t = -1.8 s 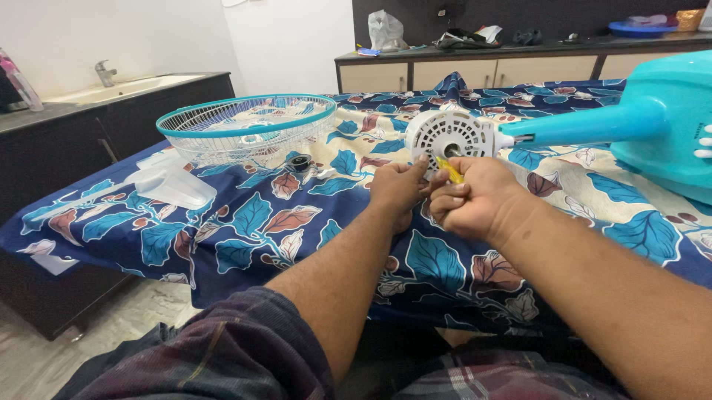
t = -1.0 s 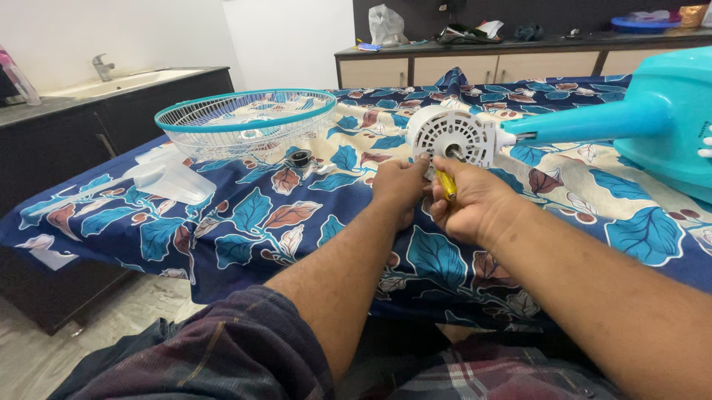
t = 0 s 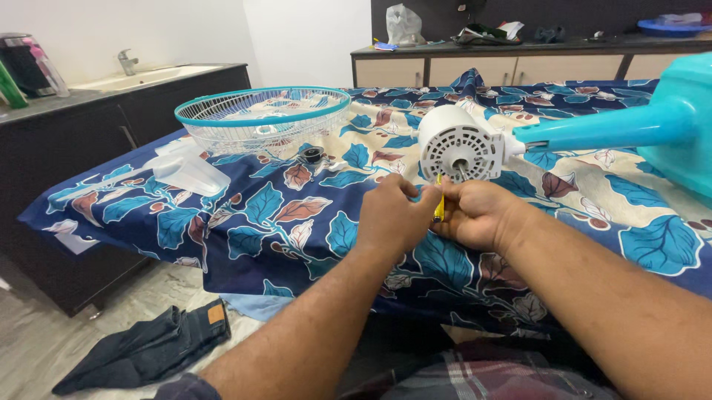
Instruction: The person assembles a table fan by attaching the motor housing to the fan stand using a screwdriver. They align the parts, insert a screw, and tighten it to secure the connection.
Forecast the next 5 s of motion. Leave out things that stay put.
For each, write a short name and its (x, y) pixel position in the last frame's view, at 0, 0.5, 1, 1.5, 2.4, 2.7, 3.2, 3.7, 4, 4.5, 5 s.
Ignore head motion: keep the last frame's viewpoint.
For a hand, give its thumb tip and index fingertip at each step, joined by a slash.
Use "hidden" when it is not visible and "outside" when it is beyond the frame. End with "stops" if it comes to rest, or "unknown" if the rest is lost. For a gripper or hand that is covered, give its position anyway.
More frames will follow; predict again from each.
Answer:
yellow screwdriver: (439, 202) (443, 197) (440, 195) (440, 195) (440, 201) (439, 203) (433, 191) (431, 197) (432, 194) (435, 186) (434, 174)
left hand: (435, 187)/(412, 195) (452, 219)/(429, 215) (456, 216)/(437, 205) (453, 219)/(438, 200) (442, 205)/(424, 205) (440, 199)/(429, 207) (441, 202)/(415, 189) (437, 196)/(430, 217) (437, 195)/(441, 213) (442, 192)/(446, 209) (432, 195)/(423, 194)
right hand: (446, 178)/(428, 185) (449, 179)/(428, 187) (434, 183)/(427, 191) (443, 173)/(427, 195) (437, 178)/(429, 192) (441, 180)/(426, 194) (442, 171)/(432, 190) (431, 178)/(423, 190) (434, 175)/(424, 190) (456, 166)/(455, 188) (455, 163)/(463, 188)

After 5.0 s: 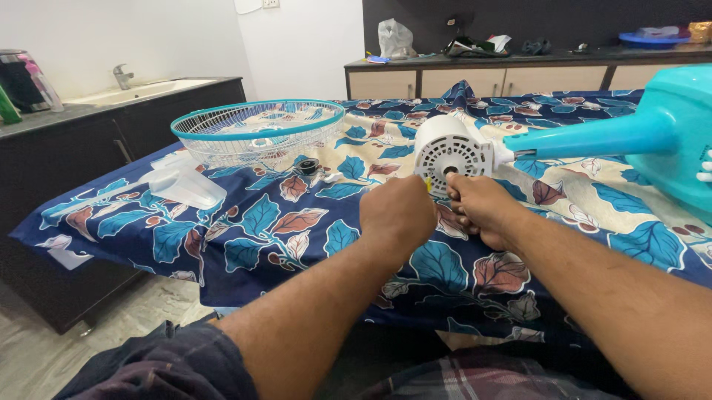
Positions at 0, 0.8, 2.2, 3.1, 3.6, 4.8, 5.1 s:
left hand: (427, 206)/(418, 205) (432, 183)/(437, 190) (426, 172)/(440, 181) (429, 193)/(429, 195) (427, 179)/(439, 180) (432, 180)/(440, 175) (435, 186)/(433, 198)

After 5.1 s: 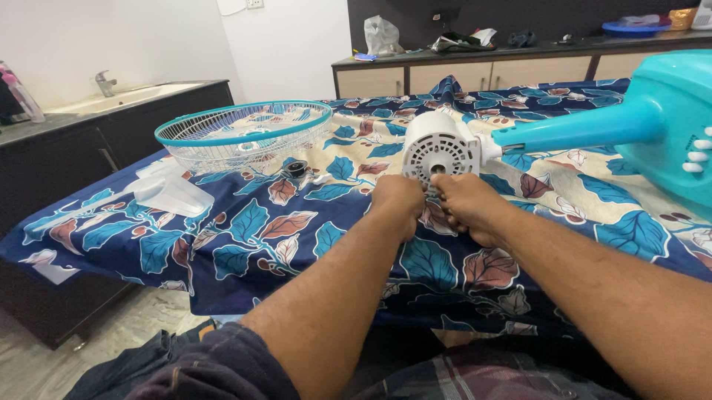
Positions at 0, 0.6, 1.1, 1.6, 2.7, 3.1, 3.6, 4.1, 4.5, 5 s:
yellow screwdriver: hidden (421, 197) (458, 161) (460, 184) (464, 200) (466, 197) (470, 199) stops
left hand: (422, 185)/(421, 197) (403, 176)/(413, 173) (411, 157)/(428, 171) (445, 176)/(450, 187) (444, 173)/(452, 190) stops
right hand: (435, 177)/(439, 202) (424, 182)/(432, 209) (460, 179)/(451, 194) (469, 191)/(472, 193) (463, 190)/(447, 202) (465, 179)/(462, 192) (464, 175)/(461, 187) (464, 180)/(462, 190) (459, 176)/(460, 185) (458, 175)/(456, 183)

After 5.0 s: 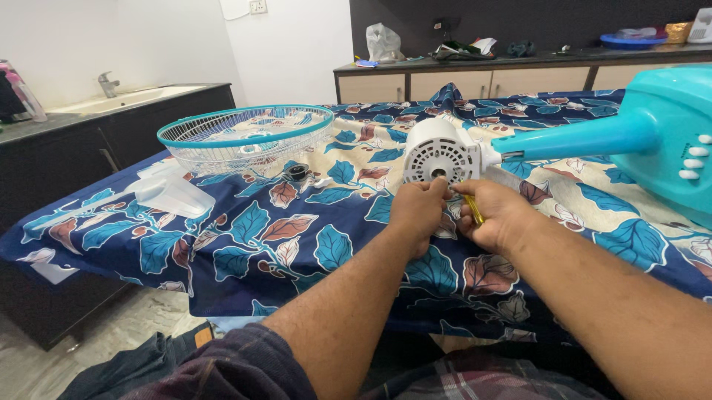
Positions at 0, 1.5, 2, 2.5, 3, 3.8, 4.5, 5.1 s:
yellow screwdriver: (472, 207) (449, 211) (450, 214) (446, 198) (452, 206) (453, 193) (445, 185) (453, 186)
left hand: (444, 182)/(452, 198) (428, 184)/(446, 174) (430, 171)/(443, 179) (436, 179)/(441, 186) (434, 178)/(436, 188) (437, 181)/(440, 187) (441, 182)/(440, 190) (450, 171)/(421, 170)
right hand: (458, 180)/(456, 188) (443, 196)/(435, 206) (445, 198)/(438, 206) (442, 195)/(440, 192) (444, 187)/(442, 190) (445, 173)/(441, 182) (447, 172)/(447, 181) (452, 164)/(443, 166)

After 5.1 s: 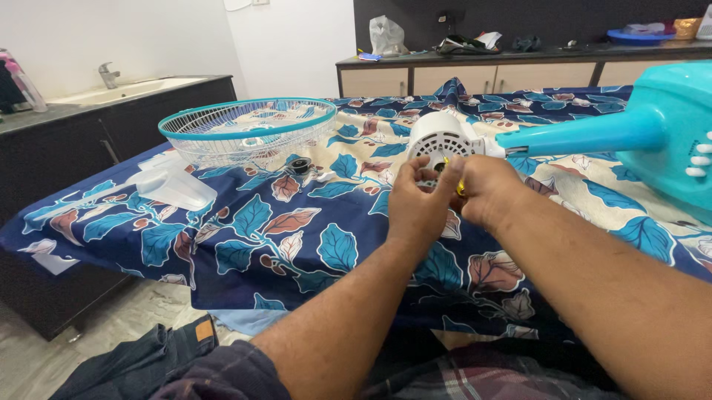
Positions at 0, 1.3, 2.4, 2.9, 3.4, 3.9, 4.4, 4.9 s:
yellow screwdriver: (458, 183) (453, 177) (447, 172) (441, 169) (444, 169) (433, 174) (294, 176) (270, 194)
left hand: (456, 168)/(427, 167) (476, 193)/(447, 167) (460, 180)/(448, 164) (453, 173)/(447, 161) (462, 183)/(447, 156) (447, 182)/(439, 160) (312, 192)/(297, 166) (286, 199)/(275, 179)
right hand: (458, 161)/(449, 163) (455, 155)/(446, 167) (443, 155)/(442, 170) (441, 152)/(435, 165) (453, 152)/(443, 172) (458, 146)/(413, 190) (323, 180)/(327, 204) (307, 221)/(316, 190)

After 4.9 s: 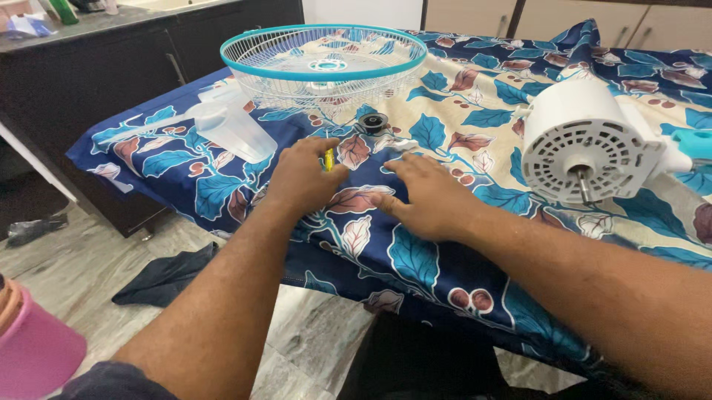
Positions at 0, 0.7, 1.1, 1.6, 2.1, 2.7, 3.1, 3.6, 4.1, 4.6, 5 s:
turquoise fan stand with white motor: (684, 147) (684, 147) outside outside (664, 105) outside stops
small white plastic knob with bolt: (402, 144) (402, 144) (402, 144) (402, 144) (402, 144) (403, 151) (446, 134) (635, 153) (601, 202) hidden hidden
left hand: (348, 165)/(338, 137) (563, 156)/(562, 207) (584, 169)/(593, 182) (527, 110)/(526, 120) (500, 112)/(484, 135) (345, 140)/(324, 139) (345, 137)/(326, 138) (328, 131)/(323, 123) (324, 138)/(299, 130) (322, 139)/(295, 135) (333, 119)/(327, 112)
right hand: (370, 201)/(385, 160) outside outside (687, 75)/(647, 85) (604, 81)/(595, 98) (401, 167)/(395, 153) (447, 120)/(441, 113) (640, 137)/(632, 131) (603, 193)/(603, 186) (562, 181)/(583, 167) (513, 180)/(529, 169)

